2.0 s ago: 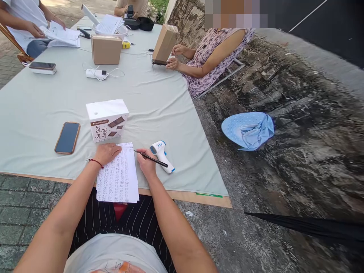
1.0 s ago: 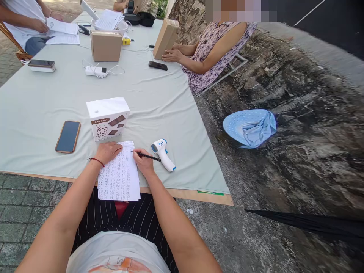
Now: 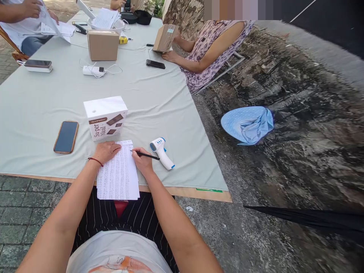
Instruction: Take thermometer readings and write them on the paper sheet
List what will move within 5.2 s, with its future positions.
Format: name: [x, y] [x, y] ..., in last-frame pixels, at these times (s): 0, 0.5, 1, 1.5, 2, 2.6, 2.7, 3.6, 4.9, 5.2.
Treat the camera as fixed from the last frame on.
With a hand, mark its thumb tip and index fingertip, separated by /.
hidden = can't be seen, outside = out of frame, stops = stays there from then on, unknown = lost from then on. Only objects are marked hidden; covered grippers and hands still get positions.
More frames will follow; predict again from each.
black pen: [146, 155] [146, 155] [147, 155] [137, 153] [140, 150] stops
white and blue infrared thermometer: [162, 153] [162, 153] [162, 153] [162, 153] [159, 148] [127, 150] [127, 150] [125, 151] [163, 148] [164, 147]
white Super Meal box: [106, 118] [106, 118] [106, 118] [104, 118] [110, 122] [117, 128] [118, 128] [119, 128] [98, 113] [106, 117]
left hand: [119, 148]/[119, 149] [119, 148]/[119, 149] [119, 147]/[119, 149] [98, 133]/[89, 134] unknown
right hand: [134, 152]/[131, 153] [135, 152]/[132, 153] [136, 151]/[133, 152] [138, 147]/[131, 141] [155, 154]/[162, 147] [123, 155]/[121, 156] [122, 154]/[121, 154] [122, 154]/[120, 154] [159, 154]/[166, 147] [160, 152]/[165, 147]

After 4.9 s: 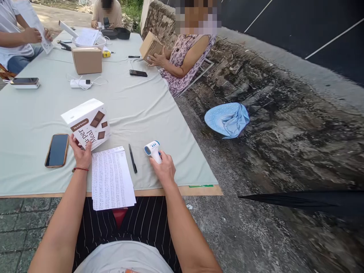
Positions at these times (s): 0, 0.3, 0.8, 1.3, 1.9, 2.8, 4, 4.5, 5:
black pen: [133, 159] [133, 159] [136, 160] [141, 154] [137, 158] [137, 158] [138, 158] [134, 162] [133, 157]
white Super Meal box: [88, 125] [96, 128] stops
left hand: [91, 142]/[73, 133] [95, 143]/[81, 133] [118, 165]/[117, 158] [119, 169]/[119, 159] [120, 169]/[120, 160] [120, 169]/[120, 160] [120, 169]/[120, 160] [117, 163]/[115, 160] [98, 147]/[77, 137]
right hand: [151, 158]/[157, 151] [153, 156]/[157, 150] [135, 153]/[131, 147] [134, 152]/[128, 153] [127, 158]/[126, 159] [127, 158]/[126, 159] [128, 158]/[127, 159] [134, 155]/[128, 149] [141, 152]/[131, 144]

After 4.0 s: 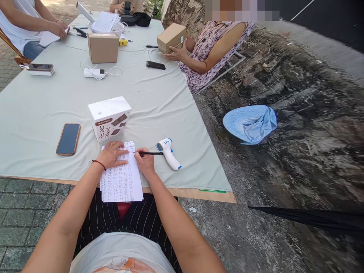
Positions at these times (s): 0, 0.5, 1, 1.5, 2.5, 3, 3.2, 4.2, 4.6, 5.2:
white and blue infrared thermometer: [168, 154] [168, 154] [168, 154] [164, 149] [129, 150] [129, 150] [129, 149] [164, 148] [170, 148] [173, 154]
white Super Meal box: [110, 120] [110, 120] [107, 120] [109, 120] [122, 127] [121, 128] [121, 127] [107, 117] stops
left hand: [127, 163]/[128, 154] [125, 157]/[123, 154] [107, 139]/[87, 126] [105, 135]/[89, 125] [114, 141]/[108, 129] [114, 141]/[108, 130] [114, 141]/[108, 130] [104, 135]/[89, 123] [105, 134]/[91, 123] [124, 154]/[124, 152]
right hand: [137, 153]/[136, 154] [143, 150]/[137, 143] [150, 148]/[140, 139] [162, 154]/[164, 150] [124, 154]/[123, 152] [123, 154]/[122, 151] [123, 154]/[123, 151] [158, 153]/[164, 148] [166, 152]/[172, 146] [149, 148]/[144, 142]

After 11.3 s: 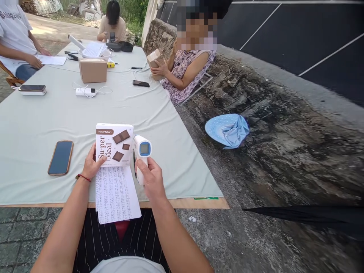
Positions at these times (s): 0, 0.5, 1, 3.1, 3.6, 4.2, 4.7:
black pen: [134, 159] [134, 159] [134, 159] [151, 163] [146, 163] [143, 163] [142, 163]
white and blue infrared thermometer: [142, 155] [164, 162] [158, 159] [161, 166] stops
white Super Meal box: [114, 145] [91, 134] [98, 135] [100, 137] stops
left hand: [106, 156]/[100, 142] [96, 150]/[75, 137] [96, 150]/[79, 138] [102, 164]/[105, 160] [114, 164]/[117, 160] [123, 176]/[125, 168] [123, 176]/[125, 167]
right hand: [136, 159]/[135, 160] [156, 167]/[152, 164] [154, 165]/[160, 159] [144, 160]/[142, 157] [136, 162]/[135, 162] [132, 162]/[132, 163] [132, 163]/[132, 163]

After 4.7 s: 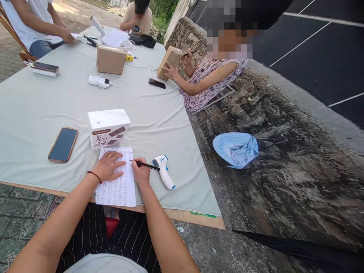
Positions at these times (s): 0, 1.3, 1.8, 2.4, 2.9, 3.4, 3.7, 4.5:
white and blue infrared thermometer: [164, 171] [164, 171] [164, 171] [164, 171] [164, 171] [161, 166] [157, 164] [123, 160]
white Super Meal box: [109, 129] [109, 129] [109, 129] [109, 129] [110, 129] [115, 133] [118, 134] [118, 135]
left hand: [122, 172]/[125, 165] [122, 173]/[125, 164] [122, 173]/[125, 165] [101, 148]/[90, 142] [103, 145]/[87, 131] [105, 146]/[95, 135] [106, 147]/[100, 136] [107, 147]/[101, 136]
right hand: [134, 162]/[133, 162] [135, 162]/[134, 162] [135, 162]/[135, 162] [141, 161]/[142, 150] [145, 162]/[136, 155] [158, 171]/[163, 166] [152, 166]/[153, 164] [122, 164]/[121, 165]

